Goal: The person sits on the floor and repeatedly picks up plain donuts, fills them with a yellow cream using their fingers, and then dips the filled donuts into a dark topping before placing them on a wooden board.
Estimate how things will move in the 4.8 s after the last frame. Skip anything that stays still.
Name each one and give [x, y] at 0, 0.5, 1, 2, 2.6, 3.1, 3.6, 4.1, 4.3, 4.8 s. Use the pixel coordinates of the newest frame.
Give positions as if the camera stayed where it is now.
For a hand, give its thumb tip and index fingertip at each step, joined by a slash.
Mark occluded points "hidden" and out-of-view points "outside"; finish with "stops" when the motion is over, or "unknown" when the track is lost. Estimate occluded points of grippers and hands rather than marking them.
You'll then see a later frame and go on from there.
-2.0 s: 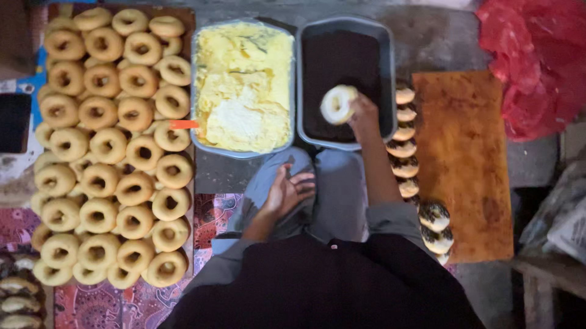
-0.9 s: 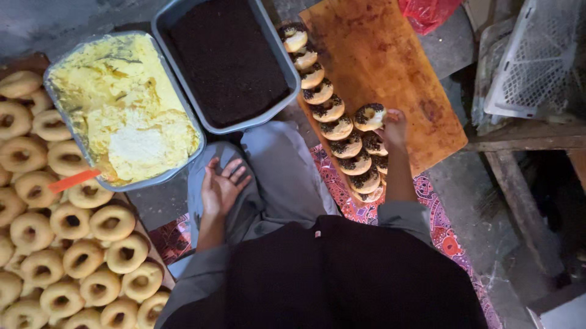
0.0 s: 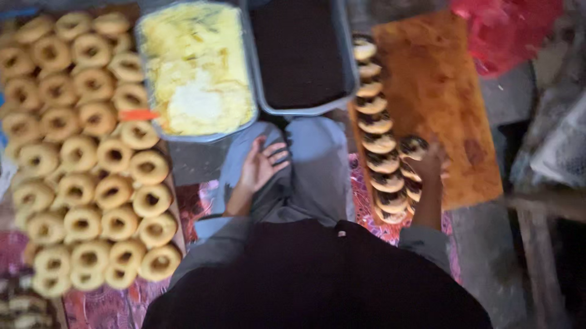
ring donut: [157, 229] [157, 229] [141, 243] [186, 100] [170, 151] [185, 107] [166, 142] [179, 149] [179, 136] [288, 83]
ring donut: [152, 200] [152, 200] [148, 224] [191, 155] [188, 158] [194, 154] [184, 153] [192, 147] [212, 150] [264, 161]
left hand: [254, 144]/[266, 138] [134, 194]/[125, 199] [154, 227]/[115, 245] [169, 162]/[178, 152] [169, 159]/[182, 145] [166, 159]/[183, 144] [161, 153]/[180, 138] [176, 152]/[195, 137] [190, 151]/[208, 138] [242, 156]/[261, 150]
right hand: [401, 158]/[438, 129] [340, 124]/[349, 116] [313, 124]/[315, 114] [197, 117]/[184, 113] [197, 156]/[180, 151] [199, 127]/[187, 118] [196, 160]/[177, 147] [202, 158]/[197, 137] [206, 160]/[195, 131] [298, 86]/[297, 73]

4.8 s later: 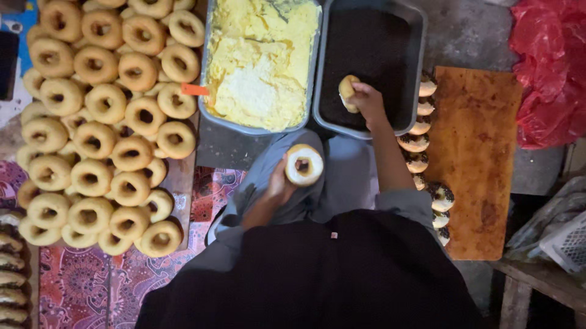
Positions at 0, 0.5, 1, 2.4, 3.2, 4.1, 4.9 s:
ring donut: [350, 93] [414, 137] [441, 172] stops
ring donut: [303, 164] [298, 159] [300, 159] [430, 147] [442, 152] stops
ring donut: [130, 188] [130, 188] [130, 188] [130, 188] [130, 188] [127, 214] [263, 78]
ring donut: [129, 222] [129, 222] [129, 222] [129, 222] [129, 222] [131, 227] [235, 149]
left hand: [282, 154]/[302, 152] [276, 149]/[293, 151] [279, 146]/[298, 148] [276, 150]/[294, 150] [224, 186]/[233, 190] [137, 220]/[113, 241] [210, 142]/[223, 140]
right hand: [352, 96]/[355, 83] [432, 153]/[429, 137] [455, 177]/[464, 174] [453, 157]/[452, 149] [428, 159]/[437, 152] [360, 140]/[362, 132] [260, 103]/[251, 91]

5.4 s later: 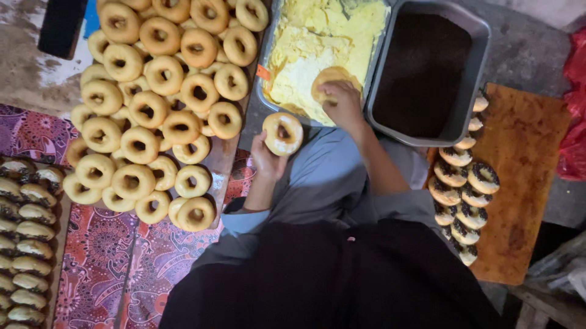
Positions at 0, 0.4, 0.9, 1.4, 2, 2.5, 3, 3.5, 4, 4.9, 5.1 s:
ring donut: [333, 86] [326, 89] [299, 125] [310, 124] [319, 148] [349, 127] [396, 107] [453, 138] [499, 162] [487, 160] [487, 160]
ring donut: [282, 133] [282, 135] [283, 131] [298, 136] [302, 144] [317, 146] [345, 167] [342, 164] [353, 163] [395, 108] [410, 112]
left hand: [261, 128]/[277, 120] [259, 129]/[277, 122] [269, 136]/[283, 124] [282, 135]/[299, 120] [284, 137]/[308, 128] [296, 146]/[310, 132] [326, 158]/[340, 156] [321, 157]/[336, 155] [333, 154]/[351, 153] [339, 157]/[352, 161] [340, 159]/[352, 161]
right hand: [321, 109]/[315, 95] [315, 107]/[308, 92] [299, 149]/[293, 134] [312, 143]/[314, 120] [327, 165]/[316, 153] [338, 154]/[345, 126] [399, 113]/[400, 100] [472, 148]/[467, 136] [513, 171]/[525, 167] [398, 106]/[397, 97] [415, 114]/[414, 105]

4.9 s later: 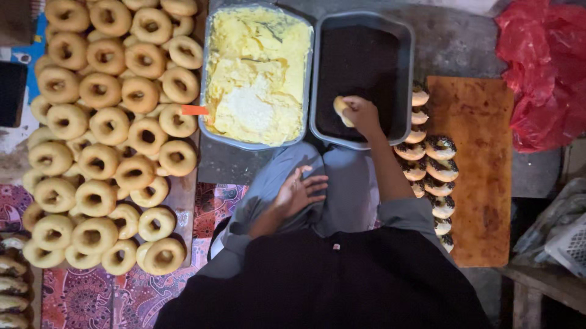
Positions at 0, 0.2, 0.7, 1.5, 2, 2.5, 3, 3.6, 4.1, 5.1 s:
ring donut: [344, 111] [356, 112] [463, 128] [442, 126] stops
ring donut: [164, 256] [164, 256] [164, 256] [164, 256] [176, 239] [166, 240] [249, 175] [250, 115] [253, 113] [258, 144]
ring donut: [146, 256] [146, 256] [146, 256] [146, 256] [150, 245] [150, 242] [237, 178] [235, 161] [237, 156] [244, 159]
left hand: [296, 167]/[310, 169] [296, 169]/[309, 169] [303, 186]/[299, 193] [165, 218]/[148, 223] [173, 235]/[141, 251] [163, 232]/[136, 243] [225, 174]/[234, 164] [215, 159]/[227, 150] [214, 156]/[229, 146] [220, 157]/[239, 144]
right hand: [345, 108]/[344, 100] [361, 113]/[359, 105] [478, 135]/[487, 135] [431, 155]/[441, 145] [395, 148]/[402, 139] [368, 155]/[369, 149] [255, 186]/[248, 169] [254, 131]/[243, 119] [251, 124]/[241, 112] [266, 158]/[255, 142]

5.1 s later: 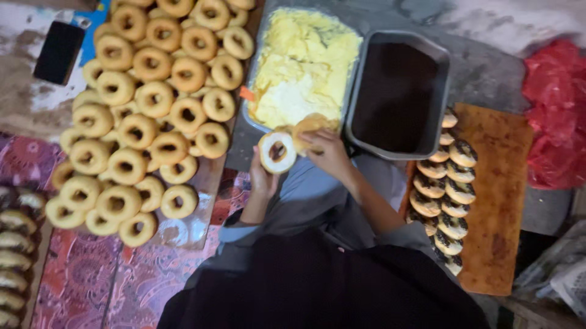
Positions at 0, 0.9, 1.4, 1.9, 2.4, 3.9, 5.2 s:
ring donut: [310, 133] [402, 131] [483, 135] [468, 135] stops
ring donut: [277, 152] [334, 169] [342, 168] [350, 171] [391, 116] [483, 121] [465, 119]
pale ring donut: [179, 201] [179, 201] [179, 201] [179, 201] [179, 201] [179, 201] [170, 175]
left hand: [255, 146]/[274, 137] [309, 160]/[326, 160] [311, 159]/[327, 163] [322, 158]/[343, 162] [324, 155]/[340, 157] [328, 159]/[343, 160] [171, 140]/[148, 144]
right hand: [303, 152]/[297, 135] [411, 135]/[404, 120] [496, 140]/[503, 137] [464, 144]/[463, 148] [386, 117]/[387, 107] [477, 134]/[480, 134] [364, 171]/[360, 165]

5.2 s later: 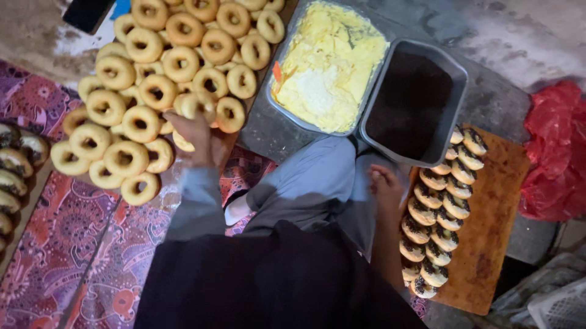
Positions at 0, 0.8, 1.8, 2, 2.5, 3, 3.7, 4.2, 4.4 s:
golden ring donut: [196, 108] [310, 156] [307, 109] [331, 100] [310, 109] [323, 141] [357, 150] [336, 151] [394, 112]
pale ring donut: [185, 137] [294, 161] [289, 130] [290, 131] [291, 134] [314, 140] [317, 142] [320, 135] [324, 150]
left hand: [193, 104]/[169, 103] [292, 159]/[294, 146] [272, 125]/[289, 120] [271, 129]/[288, 122] [273, 127]/[292, 122] [303, 142]/[311, 127] [296, 131]/[317, 123] [300, 128]/[316, 120] [302, 141]/[319, 137]
right hand: [374, 171]/[371, 165] [317, 148]/[311, 140] [307, 129]/[303, 122] [321, 111]/[316, 100] [309, 132]/[310, 115] [331, 146]/[331, 138] [333, 174]/[333, 158] [332, 178]/[335, 148] [404, 114]/[404, 106]

